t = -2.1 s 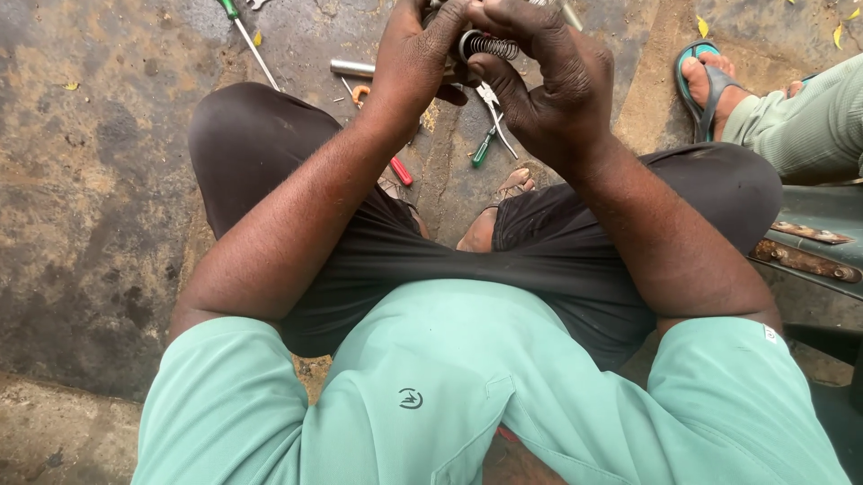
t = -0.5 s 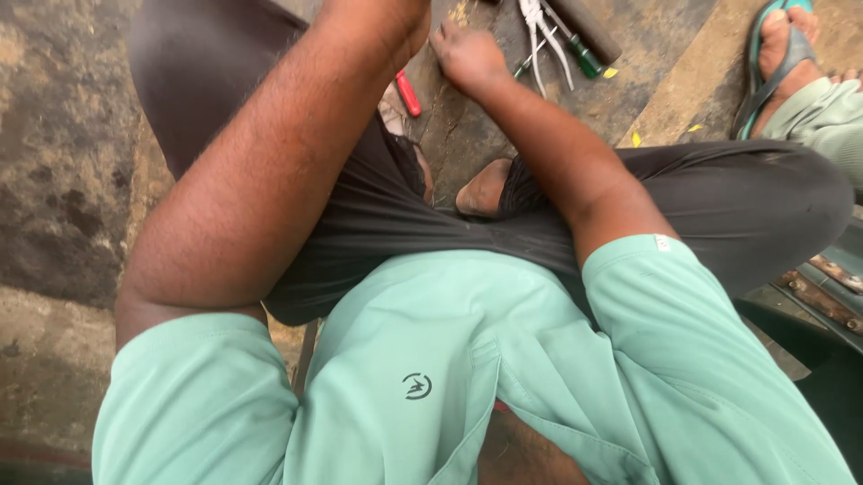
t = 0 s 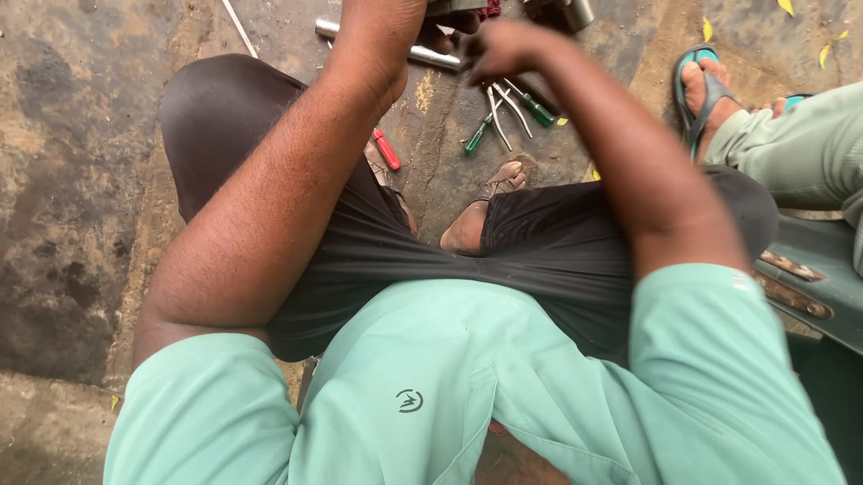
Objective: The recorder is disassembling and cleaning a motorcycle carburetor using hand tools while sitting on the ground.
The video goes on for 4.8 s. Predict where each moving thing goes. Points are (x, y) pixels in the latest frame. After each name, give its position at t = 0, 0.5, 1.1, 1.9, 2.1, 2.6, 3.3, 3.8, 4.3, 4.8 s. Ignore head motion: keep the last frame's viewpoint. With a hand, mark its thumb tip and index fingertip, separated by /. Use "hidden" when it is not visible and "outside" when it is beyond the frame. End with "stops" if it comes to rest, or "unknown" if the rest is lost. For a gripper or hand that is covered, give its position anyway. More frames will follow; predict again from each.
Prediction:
metal carburetor body: (452, 11) outside (484, 8) outside outside outside (521, 34) (515, 48) outside outside
carburetor cap with bent black tube: (467, 48) (710, 2) (554, 20) outside outside outside hidden hidden hidden hidden
left hand: outside outside outside outside outside outside (539, 65)/outside (544, 76)/outside outside (520, 5)/outside
right hand: (471, 77)/(466, 65) outside (515, 39)/outside (518, 21)/outside (517, 22)/outside (518, 21)/(533, 4) (561, 17)/(533, 50) (559, 23)/(524, 59) unknown

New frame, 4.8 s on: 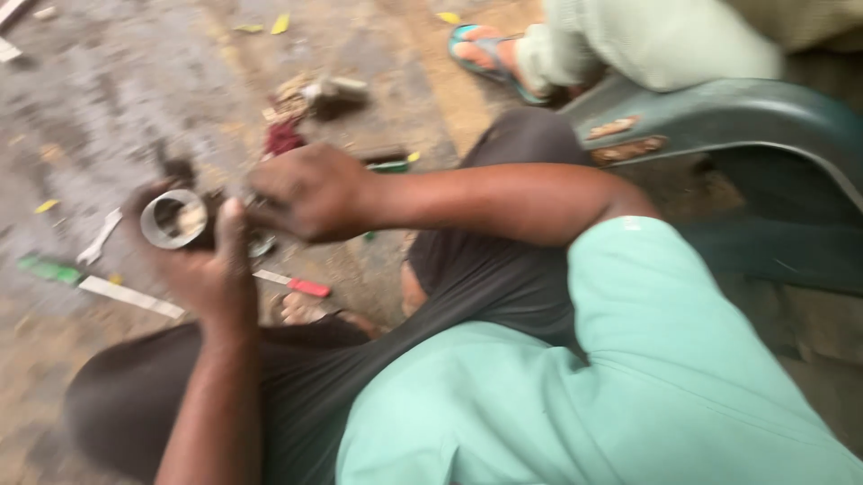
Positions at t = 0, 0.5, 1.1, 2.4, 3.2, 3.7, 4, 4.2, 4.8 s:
metal carburetor body: (186, 216) (179, 203) (193, 187) (188, 195) (205, 220) (193, 215) (205, 229) (219, 212) (194, 232)
carburetor cap with bent black tube: hidden hidden (239, 164) (253, 158) (260, 194) (257, 186) (259, 197) (256, 198) (248, 201)
left hand: (239, 205)/(168, 193) (207, 215)/(142, 179) (209, 254)/(112, 165) (162, 245)/(134, 159) (132, 238)/(225, 197) (152, 282)/(75, 175) (160, 234)/(199, 187) (237, 239)/(189, 167) (240, 249)/(192, 189)
right hand: (247, 223)/(274, 201) (228, 168)/(271, 210) (242, 166)/(264, 180) (243, 170)/(268, 174) (250, 225)/(262, 188) (245, 215)/(259, 179) (251, 234)/(262, 194) (253, 191)/(282, 191) (249, 227)/(241, 184)

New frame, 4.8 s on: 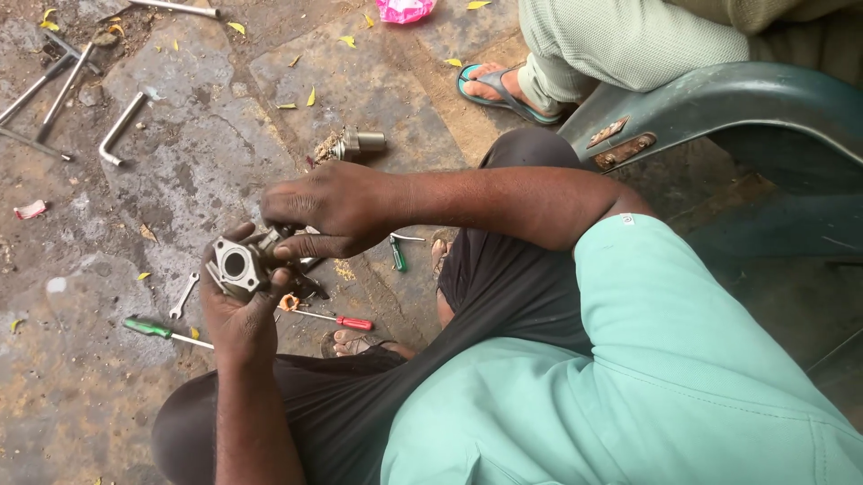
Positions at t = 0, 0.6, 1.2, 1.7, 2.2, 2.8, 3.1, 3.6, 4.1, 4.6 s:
metal carburetor body: (247, 261) (253, 262) (258, 266) (226, 262) (286, 258) (307, 263) stops
carburetor cap with bent black tube: (286, 232) (284, 235) (283, 225) (260, 229) hidden hidden hidden hidden hidden hidden
left hand: (283, 274)/(244, 226) (291, 263)/(248, 245) (295, 254)/(238, 242) (263, 262)/(213, 252) (325, 268)/(270, 256) (334, 282)/(289, 250) (328, 272)/(289, 250) (330, 279)/(291, 255) stops
right hand: (286, 253)/(280, 218) (295, 257)/(279, 225) (276, 211)/(274, 210) (290, 249)/(248, 214) (298, 255)/(295, 221) (332, 274)/(322, 262) (361, 264)/(308, 233) unknown

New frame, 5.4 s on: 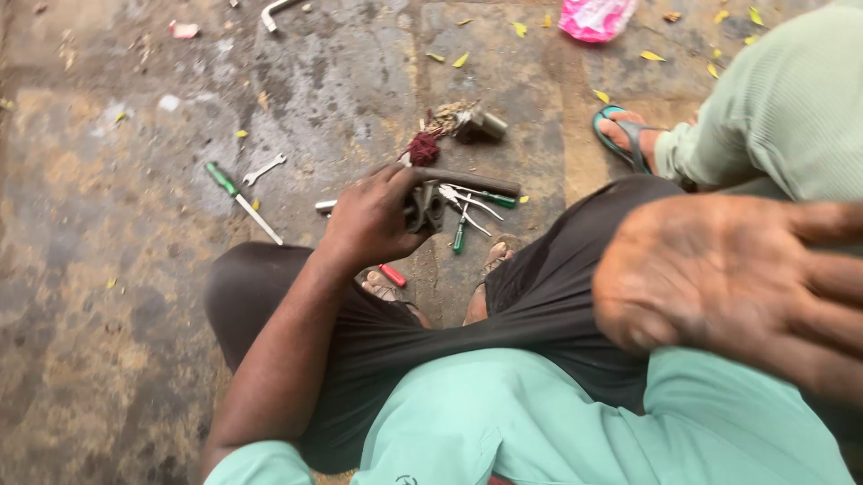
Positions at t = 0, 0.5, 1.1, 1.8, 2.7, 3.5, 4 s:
metal carburetor body: (422, 206) (417, 207) (420, 214) (397, 193) (410, 205) (413, 194) (434, 206)
left hand: (436, 225)/(423, 182) (424, 224)/(412, 188) (425, 234)/(411, 196) (420, 216)/(391, 175) (418, 230)/(404, 182) (445, 227)/(406, 177) (445, 239)/(426, 165)
right hand: (609, 229)/(606, 202) (519, 140)/(670, 0) (589, 292)/outside (405, 205)/(414, 174) (417, 227)/(419, 215) (408, 221)/(407, 203) (444, 240)/(428, 230)

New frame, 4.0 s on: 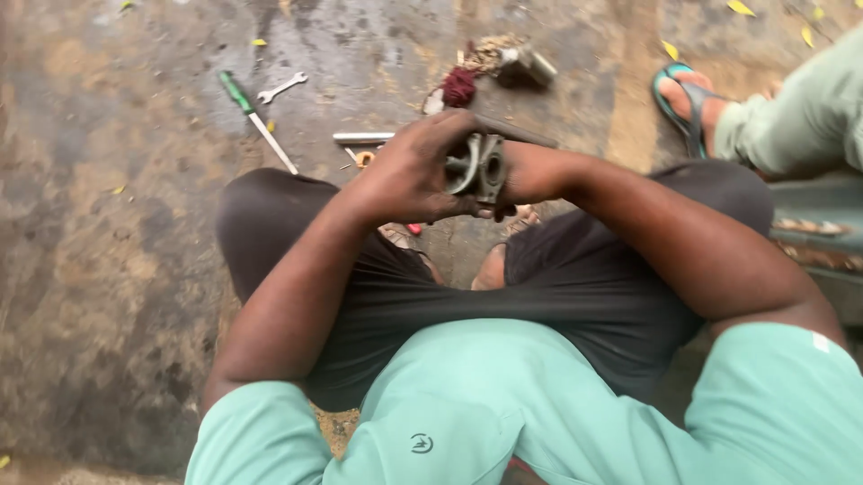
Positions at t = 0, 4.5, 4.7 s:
metal carburetor body: (476, 168) (415, 149) (430, 145)
left hand: (482, 207)/(474, 121) (367, 115)/(439, 126) (369, 113)/(438, 117)

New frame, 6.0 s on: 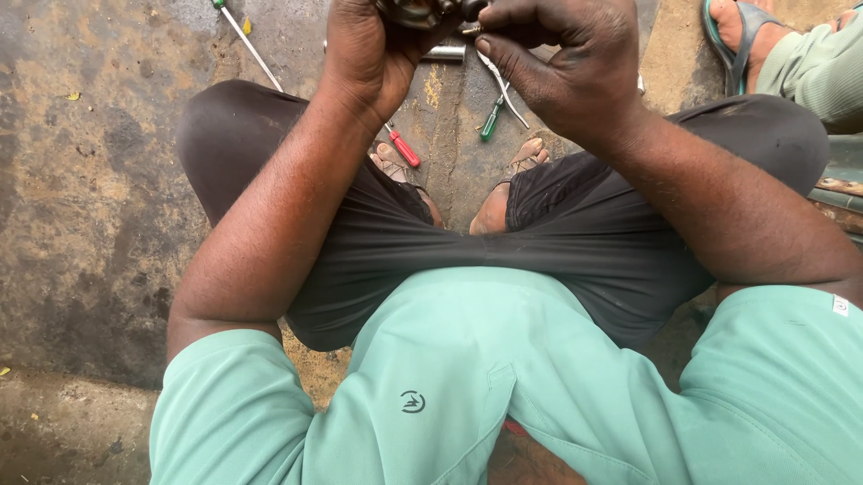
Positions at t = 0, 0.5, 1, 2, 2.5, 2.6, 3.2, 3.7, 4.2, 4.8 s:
metal carburetor body: (421, 12) (448, 17) (455, 20) (439, 2) outside outside (433, 2) stops
small metal screw: (469, 28) (471, 12) (479, 9) hidden hidden hidden hidden hidden hidden hidden
left hand: outside outside outside/(464, 1) outside outside outside outside outside outside outside
right hand: (491, 46)/(493, 28) (475, 35)/(491, 35) (481, 36)/(494, 31) (500, 26)/(504, 10) (485, 22)/outside (481, 23)/outside (468, 53)/(481, 13) (472, 45)/(479, 3) (480, 37)/(486, 3) (468, 36)/(481, 2)

